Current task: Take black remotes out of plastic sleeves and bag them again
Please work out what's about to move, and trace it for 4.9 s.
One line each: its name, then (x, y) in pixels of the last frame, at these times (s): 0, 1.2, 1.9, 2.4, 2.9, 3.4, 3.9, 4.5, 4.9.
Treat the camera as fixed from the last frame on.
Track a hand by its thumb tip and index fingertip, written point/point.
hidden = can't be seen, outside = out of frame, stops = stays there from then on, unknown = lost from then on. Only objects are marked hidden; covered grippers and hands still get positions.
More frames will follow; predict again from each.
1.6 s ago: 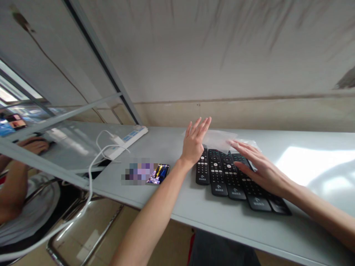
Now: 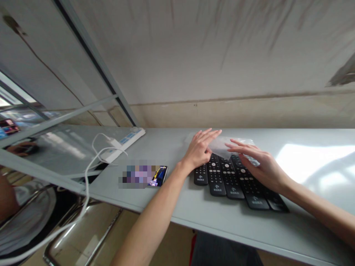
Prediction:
clear plastic sleeve: (216, 144) (192, 143) (193, 144) (191, 144) (189, 146) stops
left hand: (207, 148)/(223, 132) (219, 149)/(222, 145) (207, 149)/(225, 140) (212, 150)/(222, 141) (214, 150)/(221, 147) (218, 152)/(221, 149) (221, 153)/(220, 157) (221, 158)/(225, 157) (224, 157)/(223, 158)
right hand: (240, 156)/(227, 151) (241, 157)/(226, 152) (249, 151)/(236, 149) (241, 158)/(225, 151) (236, 162)/(219, 156) (236, 164)/(217, 160) (233, 168)/(214, 162) (227, 171)/(215, 162) (228, 174)/(217, 165)

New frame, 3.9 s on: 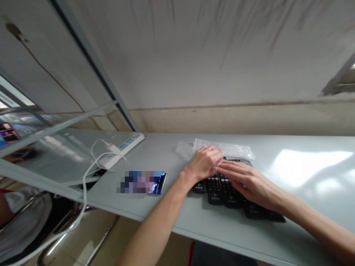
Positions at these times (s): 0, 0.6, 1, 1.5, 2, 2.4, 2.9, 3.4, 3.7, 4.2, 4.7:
clear plastic sleeve: (191, 153) (191, 153) (190, 154) (188, 155) (185, 154) (183, 152) (184, 154) (185, 155) (184, 156) (186, 156) (191, 159)
black remote control: (275, 215) (275, 215) (275, 215) (275, 215) (276, 172) (259, 156) (258, 153) (245, 156) (241, 155) (240, 158) (229, 161)
left hand: (220, 161)/(219, 164) (220, 165)/(223, 164) (222, 164)/(222, 165) (220, 162)/(220, 161) (217, 160)/(218, 156) (214, 158)/(218, 154) (213, 157)/(218, 154) (212, 157)/(213, 155) (212, 159)/(214, 155) (215, 159)/(217, 155) (225, 159)/(231, 144)
right hand: (231, 177)/(212, 171) (225, 179)/(213, 169) (227, 182)/(216, 173) (263, 207)/(262, 187) (289, 178)/(285, 164) (270, 136)/(268, 136) (272, 143)/(272, 146) (264, 147)/(264, 148) (263, 148)/(265, 149) (261, 149)/(262, 150) (248, 154)/(263, 152)

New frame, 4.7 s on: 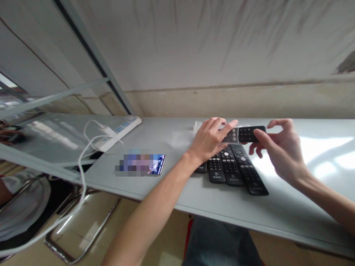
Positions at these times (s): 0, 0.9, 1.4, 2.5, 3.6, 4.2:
clear plastic sleeve: (191, 138) (223, 138) (253, 118) (281, 129) (300, 142) (300, 142)
black remote control: (235, 135) (192, 141) (234, 124) (283, 133) (304, 147) (304, 147)
left hand: (226, 140)/(234, 124) (222, 134)/(225, 132) (217, 133)/(219, 123) (223, 143)/(228, 142) (218, 141)/(221, 133) (214, 139)/(221, 132)
right hand: (254, 131)/(270, 129) (240, 144)/(228, 150) (246, 134)/(239, 132) (275, 136)/(283, 117) (242, 143)/(234, 135) (243, 144)/(234, 136)

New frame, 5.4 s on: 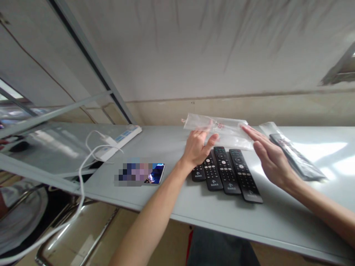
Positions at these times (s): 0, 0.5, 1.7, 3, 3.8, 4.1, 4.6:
clear plastic sleeve with red print: (216, 125) (219, 157) (194, 146) stops
left hand: (218, 135)/(217, 124) (215, 142)/(229, 119) (220, 144)/(221, 149) (227, 148)/(224, 151) (229, 153)/(226, 150) (226, 153)/(227, 152) (223, 153)/(231, 147)
right hand: (253, 144)/(243, 127) (236, 160)/(224, 144) (241, 153)/(231, 149) (244, 154)/(228, 148) (238, 159)/(225, 153) (241, 159)/(226, 153) (237, 166)/(222, 165)

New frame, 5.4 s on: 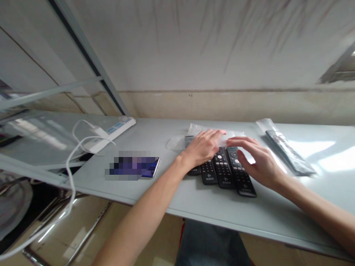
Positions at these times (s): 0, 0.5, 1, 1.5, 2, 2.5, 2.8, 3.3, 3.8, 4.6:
left hand: (218, 144)/(227, 135) (220, 148)/(233, 135) (226, 150)/(241, 140) (225, 154)/(232, 144) (224, 156)/(226, 152) (226, 148)/(224, 150) (231, 148)/(224, 149) (225, 149)/(231, 144) (223, 149)/(226, 146) (225, 150)/(225, 143)
right hand: (239, 153)/(226, 145) (237, 155)/(219, 151) (230, 153)/(226, 153) (229, 154)/(231, 159) (231, 153)/(230, 159) (232, 153)/(227, 152) (231, 154)/(227, 152) (236, 152)/(234, 155) (230, 159)/(218, 155) (245, 191)/(243, 167)

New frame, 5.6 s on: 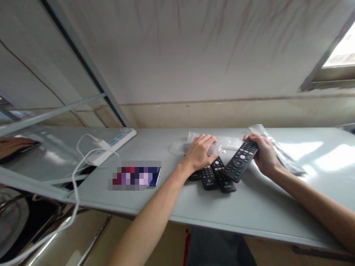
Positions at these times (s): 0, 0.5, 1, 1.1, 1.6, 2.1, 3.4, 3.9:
black remote control: (242, 159) (244, 148) (241, 143) (236, 145) (232, 142) (212, 145) (258, 137) (270, 154)
clear plastic sleeve with red print: (186, 149) (187, 148) (184, 150) (183, 150) (213, 144) (216, 143) (255, 133) (267, 150)
left hand: (217, 153)/(216, 147) (213, 152)/(217, 145) (213, 153)/(216, 146) (213, 153)/(215, 146) (218, 150)/(221, 129) (210, 146)/(211, 145) (222, 158)/(227, 152) (223, 159)/(224, 154)
right hand: (249, 138)/(247, 142) (262, 135)/(258, 137) (261, 134)/(257, 137) (254, 136)/(251, 139) (251, 135)/(262, 137) (229, 149)/(228, 161) (251, 142)/(254, 122) (225, 151)/(218, 138)

